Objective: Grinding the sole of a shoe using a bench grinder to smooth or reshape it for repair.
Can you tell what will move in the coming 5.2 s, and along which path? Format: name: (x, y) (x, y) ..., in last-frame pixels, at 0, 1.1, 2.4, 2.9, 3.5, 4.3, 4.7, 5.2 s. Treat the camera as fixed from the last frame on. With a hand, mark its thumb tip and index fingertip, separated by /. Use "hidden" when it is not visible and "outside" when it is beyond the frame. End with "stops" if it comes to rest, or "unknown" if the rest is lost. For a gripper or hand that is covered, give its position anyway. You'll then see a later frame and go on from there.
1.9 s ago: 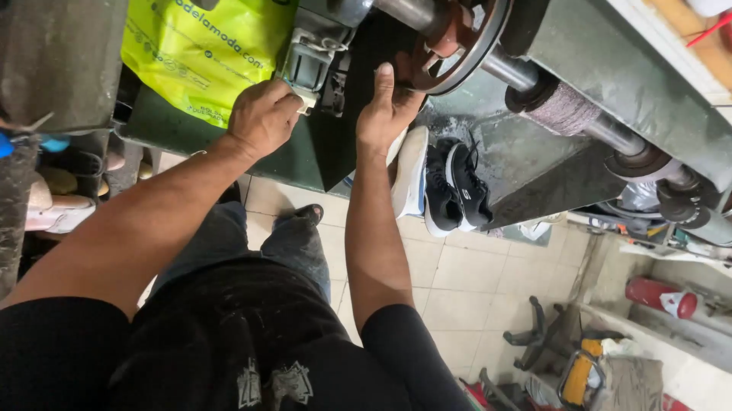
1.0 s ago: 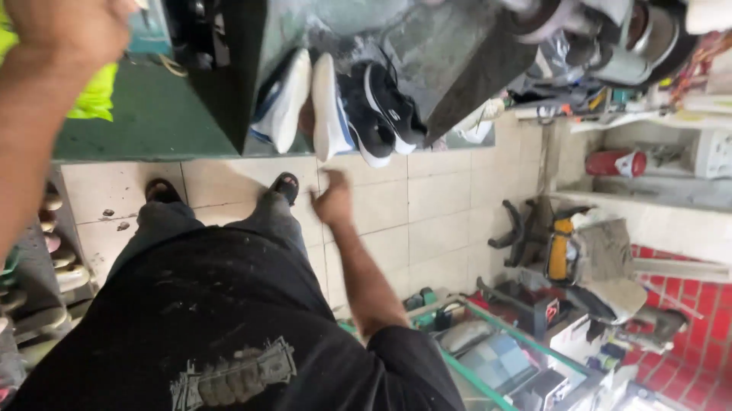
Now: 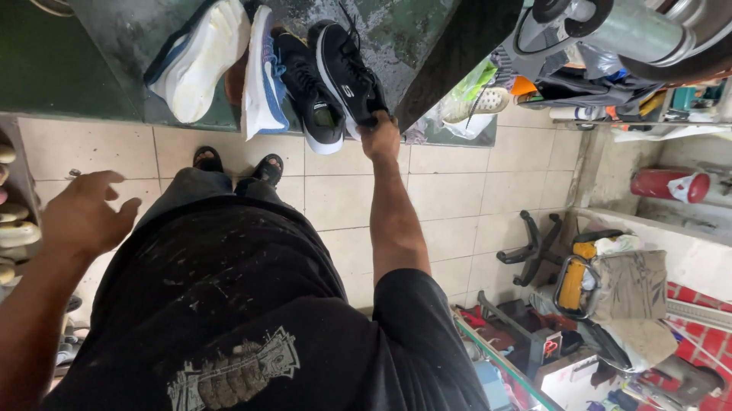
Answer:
black sneaker with white midsole: (348, 75) (380, 191) (459, 223) (461, 265) (450, 264) (456, 267) (471, 257) (463, 253)
left hand: (141, 202)/(123, 182) (370, 233)/(389, 154) (509, 276)/(519, 239) (498, 310)/(520, 270) (474, 322)/(507, 259) (460, 338)/(489, 271) (519, 319)/(515, 249) (500, 309)/(531, 254)
right hand: (361, 126)/(373, 113) (363, 267)/(378, 260) (460, 294)/(492, 260) (569, 286)/(555, 275) (512, 257)/(506, 248) (517, 268)/(496, 251) (509, 292)/(512, 254) (504, 290)/(508, 241)

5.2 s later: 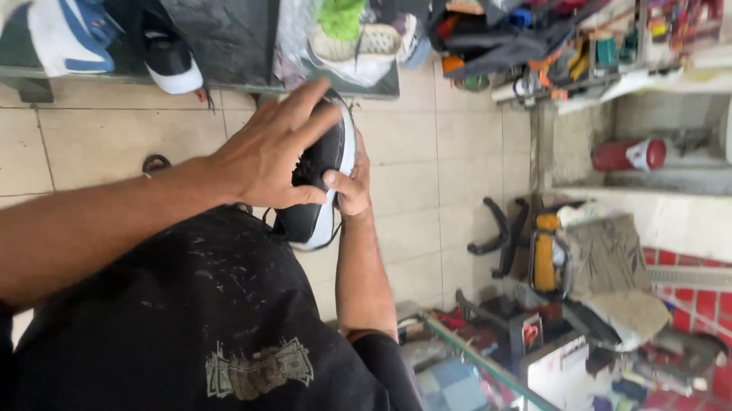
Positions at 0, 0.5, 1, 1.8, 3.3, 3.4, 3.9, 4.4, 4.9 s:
black sneaker with white midsole: (321, 171) (271, 62) outside outside outside outside outside outside outside
left hand: (324, 199)/(338, 105) (296, 93)/(269, 15) (228, 15)/outside outside outside outside outside outside outside
right hand: (327, 172)/(338, 118) (278, 138)/(305, 117) (233, 32)/outside outside outside outside outside outside outside

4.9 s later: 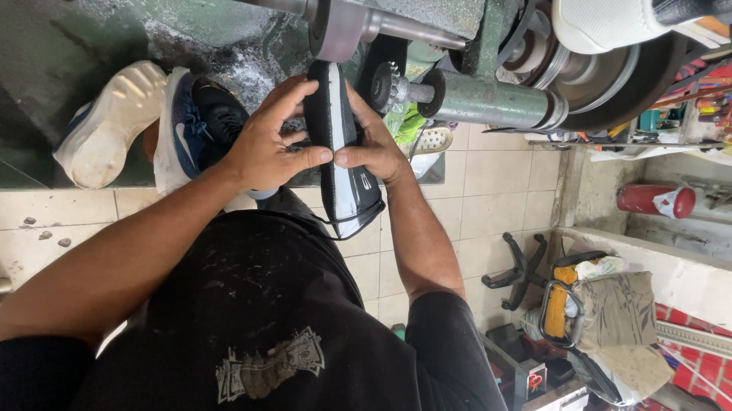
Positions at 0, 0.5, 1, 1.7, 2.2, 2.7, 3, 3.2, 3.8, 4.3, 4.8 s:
black sneaker with white midsole: (342, 148) (334, 149) (337, 151) (333, 154) (346, 159) (357, 159) (359, 155) (354, 155) (346, 152) (334, 155) (313, 156)
left hand: (329, 154)/(319, 85) (325, 138)/(322, 74) (322, 151)/(317, 84) (305, 171)/(300, 101) (319, 165)/(308, 92) (335, 160)/(313, 87) (337, 155)/(317, 85) (335, 158)/(316, 87) (329, 163)/(311, 88) (316, 154)/(312, 84) (308, 138)/(311, 76)
right hand: (334, 155)/(330, 76) (332, 143)/(325, 79) (328, 154)/(326, 75) (312, 172)/(331, 93) (329, 165)/(332, 86) (343, 160)/(337, 86) (346, 155)/(336, 84) (342, 159)/(333, 85) (336, 163)/(332, 85) (323, 157)/(322, 84) (316, 144)/(314, 94)

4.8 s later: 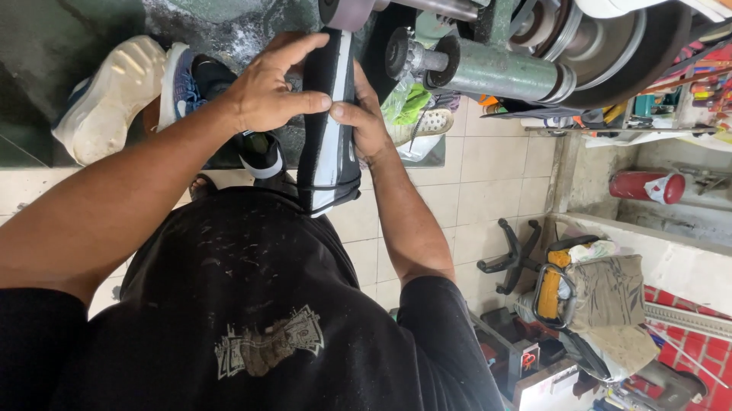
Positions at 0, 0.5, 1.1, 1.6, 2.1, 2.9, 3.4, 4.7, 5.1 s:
black sneaker with white midsole: (328, 120) (324, 119) (354, 123) (349, 121) (327, 122) (323, 111) (329, 127) (350, 119) (353, 117)
left hand: (325, 100)/(327, 37) (324, 100)/(325, 37) (332, 126)/(328, 56) (334, 113)/(333, 46) (329, 85)/(331, 31) (331, 47)/(325, 15) (330, 99)/(331, 41) (340, 97)/(338, 39) (337, 119)/(333, 53)
right hand: (332, 108)/(329, 57) (330, 108)/(325, 55) (340, 129)/(339, 49) (342, 116)/(335, 50) (339, 94)/(328, 53) (347, 58)/(327, 45) (343, 109)/(331, 62) (355, 105)/(340, 47) (349, 124)/(344, 44)

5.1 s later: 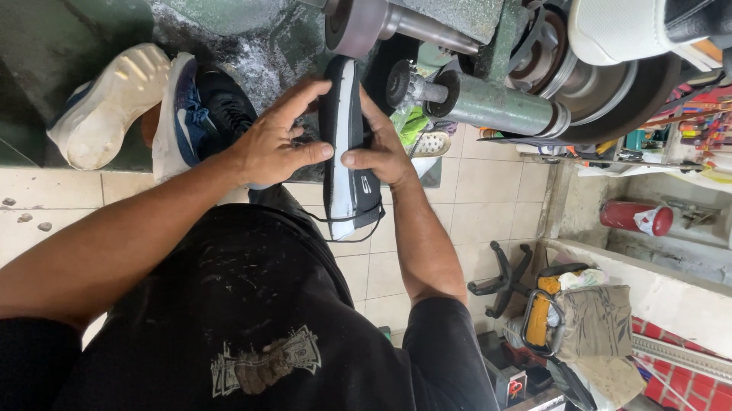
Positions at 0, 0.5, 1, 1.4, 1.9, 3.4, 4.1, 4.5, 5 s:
black sneaker with white midsole: (347, 148) (358, 146) (356, 145) (343, 147) (326, 144) (333, 154) (336, 127) (322, 146) (252, 156)
left hand: (330, 149)/(330, 86) (335, 149)/(327, 83) (338, 143)/(332, 79) (330, 135)/(335, 74) (331, 105)/(334, 60) (330, 118)/(332, 69) (337, 57)/(350, 51) (329, 132)/(331, 78) (263, 141)/(241, 109)
right hand: (342, 155)/(342, 78) (346, 157)/(352, 74) (347, 151)/(354, 69) (342, 143)/(340, 76) (344, 119)/(331, 80) (347, 129)/(334, 86) (358, 71)/(332, 74) (335, 119)/(337, 79) (315, 235)/(299, 222)

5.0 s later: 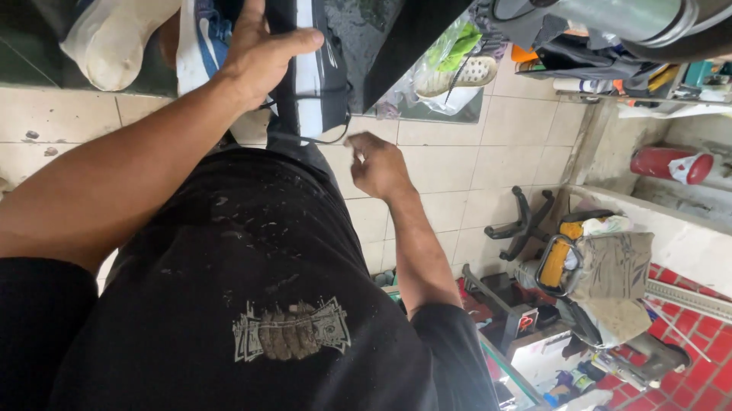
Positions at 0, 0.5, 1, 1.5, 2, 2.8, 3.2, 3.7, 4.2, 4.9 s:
black sneaker with white midsole: (309, 63) (295, 84) (336, 84) (387, 77) (401, 68) (408, 51) (408, 34) (411, 56) (408, 55) (412, 26)
left hand: (322, 43)/(296, 1) (310, 66)/(274, 19) (351, 73)/(333, 33) (374, 59)/outside (396, 65)/outside (403, 27)/outside outside (406, 43)/outside (404, 40)/outside outside
right hand: (366, 162)/(349, 147) (329, 160)/(331, 157) (369, 84)/(384, 50) (418, 40)/outside (428, 32)/outside (439, 1)/outside outside (443, 14)/outside (443, 13)/outside outside

